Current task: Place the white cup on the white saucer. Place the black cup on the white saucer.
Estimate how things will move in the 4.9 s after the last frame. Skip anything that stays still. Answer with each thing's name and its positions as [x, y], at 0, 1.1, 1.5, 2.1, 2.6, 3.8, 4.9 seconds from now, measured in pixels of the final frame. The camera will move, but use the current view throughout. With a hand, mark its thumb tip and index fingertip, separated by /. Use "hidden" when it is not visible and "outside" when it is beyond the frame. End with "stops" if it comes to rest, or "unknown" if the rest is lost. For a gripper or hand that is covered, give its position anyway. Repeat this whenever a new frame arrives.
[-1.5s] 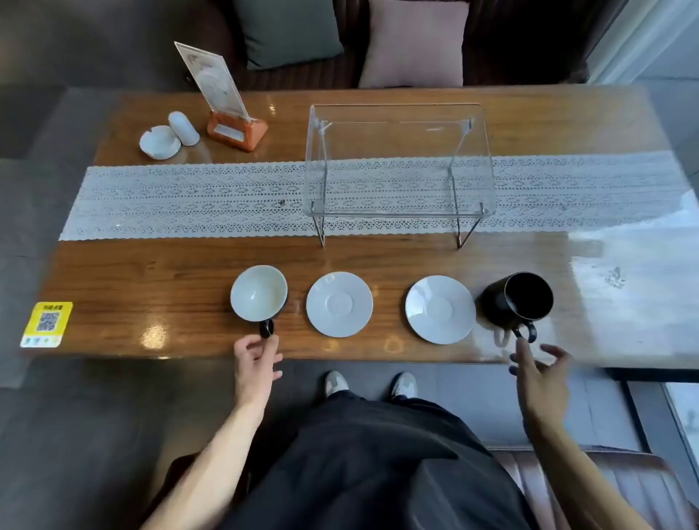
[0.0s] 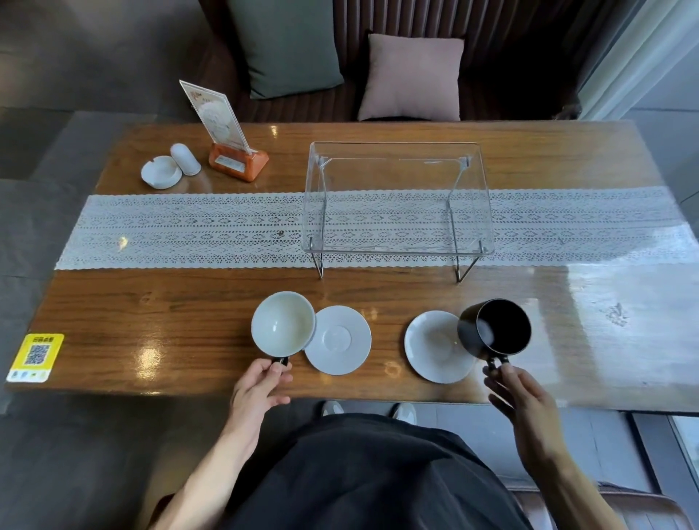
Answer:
white cup with black handle: [283, 325] [329, 329] [332, 333] stops
black cup: [496, 329] [455, 342] stops
left hand: [278, 366]/[287, 368] [320, 368]/[326, 373] [321, 369]/[327, 374] [327, 371]/[330, 377] [300, 373]/[303, 358] [322, 364]/[315, 311] [321, 364]/[313, 307]
right hand: [502, 368]/[486, 375] [462, 379]/[448, 391] [459, 376]/[446, 388] [457, 376]/[455, 380] [406, 412]/[398, 395] [344, 371]/[358, 320] [339, 373]/[356, 321]

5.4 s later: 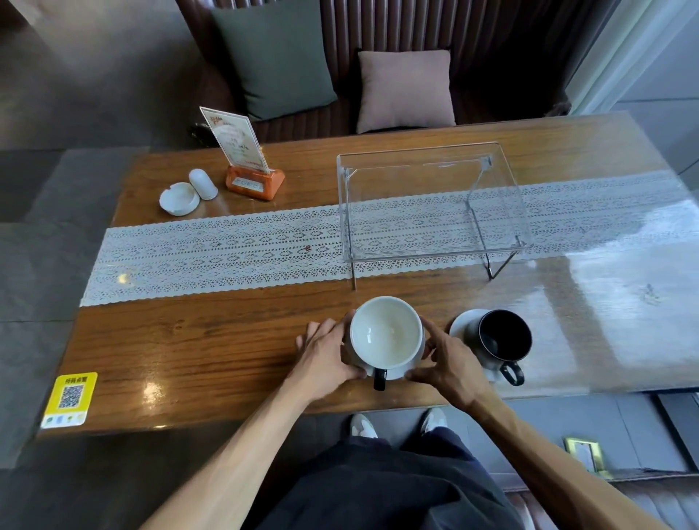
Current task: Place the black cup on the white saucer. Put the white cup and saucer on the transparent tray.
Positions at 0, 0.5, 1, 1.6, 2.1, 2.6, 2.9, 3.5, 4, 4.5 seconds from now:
white cup with black handle: [386, 333] [393, 290] [406, 227] [395, 194] [391, 185] [387, 178] stops
white saucer: [386, 346] [392, 306] [405, 246] [395, 215] [391, 209] [388, 201] [386, 199] stops
left hand: [370, 370]/[353, 316] [379, 337]/[359, 280] [393, 276]/[372, 229] [386, 236]/[362, 208] [382, 227]/[358, 203] [378, 220]/[354, 211] [376, 216]/[356, 213] [374, 238]/[360, 218] [405, 349]/[406, 327] [453, 375]/[443, 344]
right hand: [405, 377]/[412, 316] [418, 337]/[416, 270] [432, 271]/[426, 208] [418, 234]/[412, 182] [413, 223]/[408, 178] [408, 216]/[404, 170] [406, 216]/[405, 175] [423, 226]/[430, 203] [544, 340]/[536, 322] [545, 381]/[540, 355]

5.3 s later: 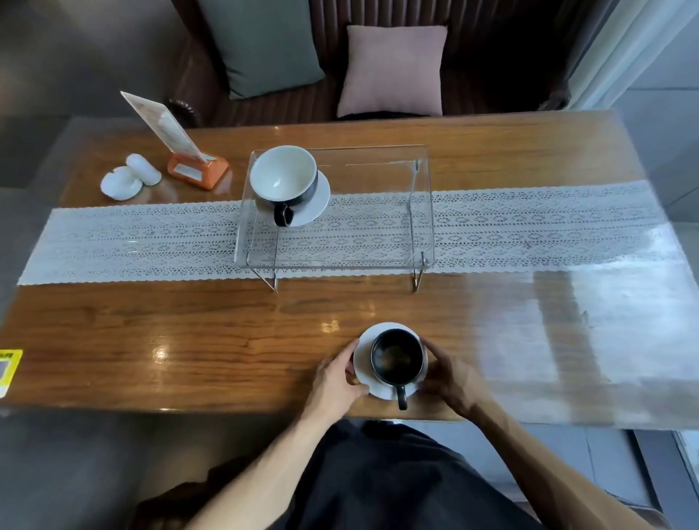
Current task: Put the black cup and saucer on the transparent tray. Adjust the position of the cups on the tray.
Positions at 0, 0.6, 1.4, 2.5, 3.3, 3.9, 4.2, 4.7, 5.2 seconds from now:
black cup: [396, 357] [394, 356] [377, 289] [383, 212] [382, 206] [383, 179] [383, 172] stops
white saucer: [390, 361] [388, 360] [372, 303] [376, 229] [376, 226] [378, 201] [378, 194] stops
left hand: [372, 390]/[359, 338] [362, 384]/[356, 333] [339, 329]/[331, 267] [348, 242]/[338, 197] [360, 252]/[337, 238] [364, 230]/[339, 215] [366, 221]/[341, 205] [365, 226]/[346, 205] [283, 256]/[277, 247]
right hand: [417, 386]/[417, 336] [414, 388]/[414, 337] [402, 332]/[402, 267] [407, 244]/[403, 204] [389, 251]/[416, 230] [391, 221]/[416, 203] [391, 216]/[417, 195] [397, 225]/[418, 201] [359, 282]/[359, 265]

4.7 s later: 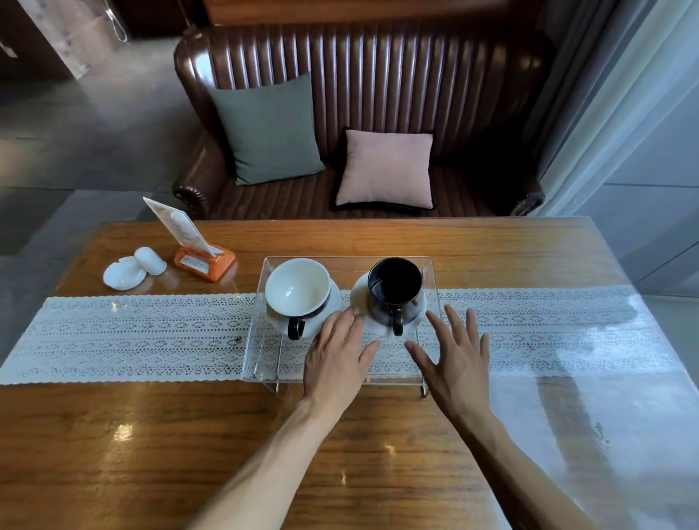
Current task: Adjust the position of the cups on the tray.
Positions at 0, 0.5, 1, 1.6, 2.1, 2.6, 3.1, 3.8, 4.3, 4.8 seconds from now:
left hand: [378, 340]/[358, 315] [295, 375]/[289, 362] [277, 326]/[267, 304] [276, 329]/[269, 311] [275, 326]/[269, 305] [273, 326]/[268, 306] [274, 328]/[267, 307] [289, 343]/[269, 300] [276, 330]/[266, 311] [265, 329]/[257, 308]
right hand: [410, 340]/[428, 314] [374, 404]/[372, 382] [316, 371]/[327, 332] [308, 364]/[324, 329] [306, 364]/[322, 328] [306, 366]/[320, 332] [307, 367]/[320, 333] [308, 367]/[320, 334] [307, 366]/[320, 332] [314, 368]/[320, 343]

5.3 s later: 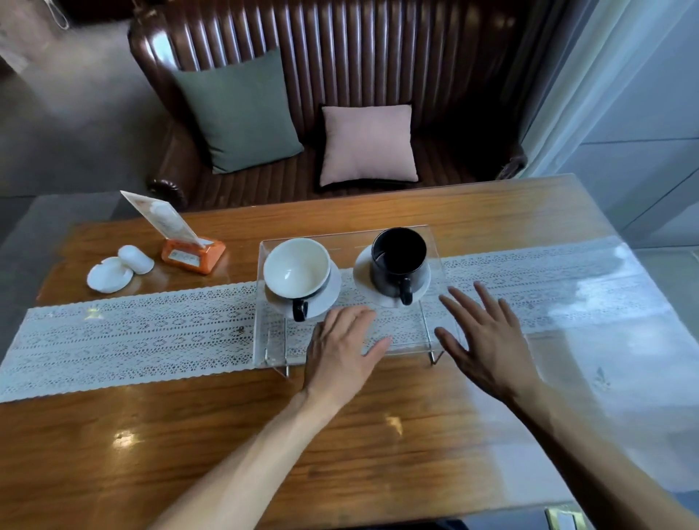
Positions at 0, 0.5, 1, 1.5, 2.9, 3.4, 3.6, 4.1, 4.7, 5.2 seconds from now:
left hand: [387, 337]/[374, 311] [414, 292]/[409, 294] [412, 289]/[411, 296] [398, 293]/[397, 291] [400, 294]/[400, 305] [401, 295]/[401, 301] [385, 299]/[383, 296] [381, 318]/[372, 298] [382, 325]/[370, 298] [387, 331]/[369, 299]
right hand: [440, 328]/[445, 299] [430, 327]/[425, 294] stops

